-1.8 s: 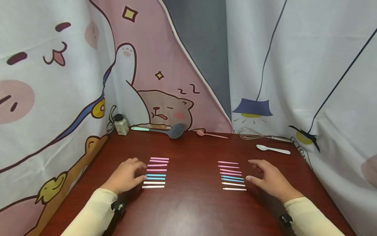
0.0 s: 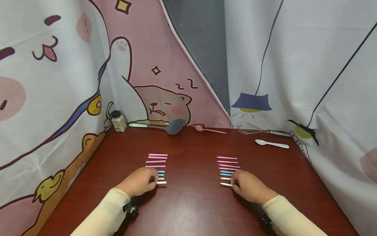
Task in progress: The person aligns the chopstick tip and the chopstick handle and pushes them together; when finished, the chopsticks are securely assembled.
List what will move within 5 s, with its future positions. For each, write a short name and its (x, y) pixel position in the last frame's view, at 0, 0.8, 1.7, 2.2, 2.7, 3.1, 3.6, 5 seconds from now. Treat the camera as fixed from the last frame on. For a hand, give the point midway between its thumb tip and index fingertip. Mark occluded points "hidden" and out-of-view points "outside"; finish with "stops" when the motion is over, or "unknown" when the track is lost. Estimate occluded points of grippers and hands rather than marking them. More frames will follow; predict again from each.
white chopstick handle: (157, 183) (180, 177) (190, 180) (191, 182) (190, 181) (190, 180) (190, 181) (192, 183)
white chopstick tip: (230, 186) (217, 181) (213, 180) (214, 181) stops
left hand: (159, 184) (182, 178) (193, 181) (196, 183) (195, 182) (195, 182) (196, 182) (197, 186)
right hand: (237, 187) (221, 183) (217, 183) (217, 183) (217, 182) (217, 183) (217, 184) (215, 185)

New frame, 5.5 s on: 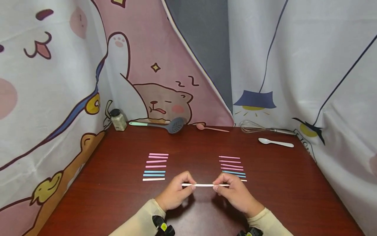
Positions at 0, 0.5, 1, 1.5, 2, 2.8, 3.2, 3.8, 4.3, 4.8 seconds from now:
white chopstick handle: (194, 185) (193, 185) (167, 161) (136, 151) (128, 155) (129, 159) (129, 161) (127, 165) stops
white chopstick tip: (217, 186) (217, 184) (187, 150) (149, 136) (137, 146) (134, 148) stops
white chopstick tip: (243, 180) (243, 180) (243, 180) (243, 180) (243, 180) (243, 180) (243, 180) (243, 180) (243, 180) (231, 179)
left hand: (199, 188) (197, 188) (171, 163) (139, 152) (130, 157) (131, 165) (145, 159) (158, 170) (160, 178) (160, 181)
right hand: (218, 188) (218, 186) (232, 173) (240, 166) (242, 164) (242, 165) (239, 167) (236, 170) (236, 177) (236, 181)

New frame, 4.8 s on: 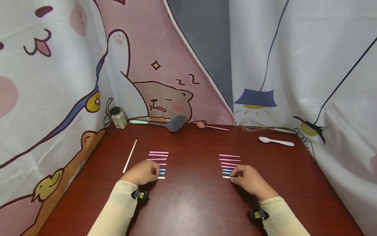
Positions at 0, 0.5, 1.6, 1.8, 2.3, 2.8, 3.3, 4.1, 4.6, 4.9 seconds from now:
white chopstick handle: (159, 178) (164, 176) (181, 172) (184, 174) (190, 178) (191, 179) (191, 180) (191, 181) stops
white chopstick tip: (230, 178) (234, 179) (225, 175) (224, 176) (218, 180) (219, 180) (219, 181) stops
left hand: (160, 179) (166, 177) (187, 175) (191, 176) (196, 181) (197, 182) (197, 182) (197, 184) (198, 185) (198, 187)
right hand: (236, 179) (238, 181) (229, 177) (226, 177) (219, 182) (219, 183) (219, 183) (219, 184) (218, 185) (218, 187)

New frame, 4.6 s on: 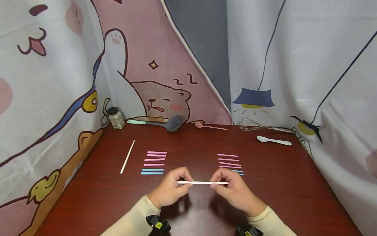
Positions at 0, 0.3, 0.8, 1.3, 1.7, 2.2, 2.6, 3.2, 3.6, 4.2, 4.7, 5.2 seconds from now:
white chopstick handle: (190, 182) (190, 183) (191, 184) (189, 179) (155, 152) (121, 148) (118, 152) (121, 158) (123, 158) (121, 164) stops
white chopstick tip: (216, 183) (215, 184) (215, 184) (215, 178) (175, 140) (134, 136) (128, 143) (129, 146) stops
blue chopstick tip: (241, 174) (241, 174) (241, 174) (241, 174) (241, 174) (241, 174) (241, 174) (241, 174) (241, 174) (241, 174) (241, 174) (229, 174)
left hand: (196, 185) (196, 187) (196, 188) (193, 182) (160, 153) (124, 149) (120, 154) (123, 162) (124, 162) (157, 168) (160, 173) (159, 175)
right hand: (216, 185) (216, 187) (216, 187) (216, 180) (226, 166) (232, 163) (232, 164) (231, 165) (231, 165) (231, 170) (233, 176) (233, 177)

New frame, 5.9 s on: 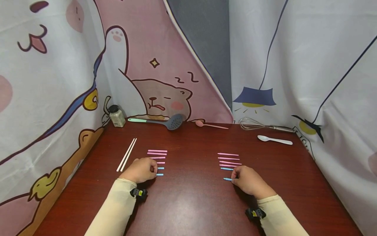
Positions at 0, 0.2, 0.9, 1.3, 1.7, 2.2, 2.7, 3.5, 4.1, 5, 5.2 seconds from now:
blue chopstick handle: (157, 175) (158, 174) (180, 171) (188, 176) (189, 178) (190, 178) (190, 179) (190, 176) stops
blue chopstick tip: (231, 180) (230, 179) (221, 175) (217, 178) (216, 179) (217, 179) (217, 180) (217, 175) stops
left hand: (158, 175) (159, 174) (185, 173) (194, 178) (196, 180) (196, 180) (197, 181) (198, 178) (196, 174) stops
right hand: (237, 181) (236, 180) (224, 177) (218, 180) (218, 180) (218, 181) (218, 181) (217, 177) stops

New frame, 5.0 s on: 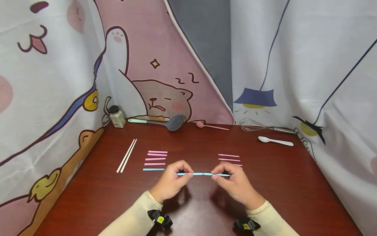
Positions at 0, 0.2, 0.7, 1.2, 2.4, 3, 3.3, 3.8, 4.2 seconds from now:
blue chopstick handle: (190, 174) (190, 175) (190, 177) (191, 178) (163, 154) (116, 145) (115, 150) (116, 156) (121, 157)
blue chopstick tip: (217, 174) (217, 175) (216, 178) (215, 178) (185, 145) (130, 133) (126, 142) (125, 144) (128, 145)
left hand: (197, 175) (197, 176) (197, 180) (198, 182) (169, 155) (121, 145) (117, 151) (117, 159) (122, 160)
right hand: (217, 176) (216, 177) (215, 179) (212, 181) (222, 164) (231, 160) stops

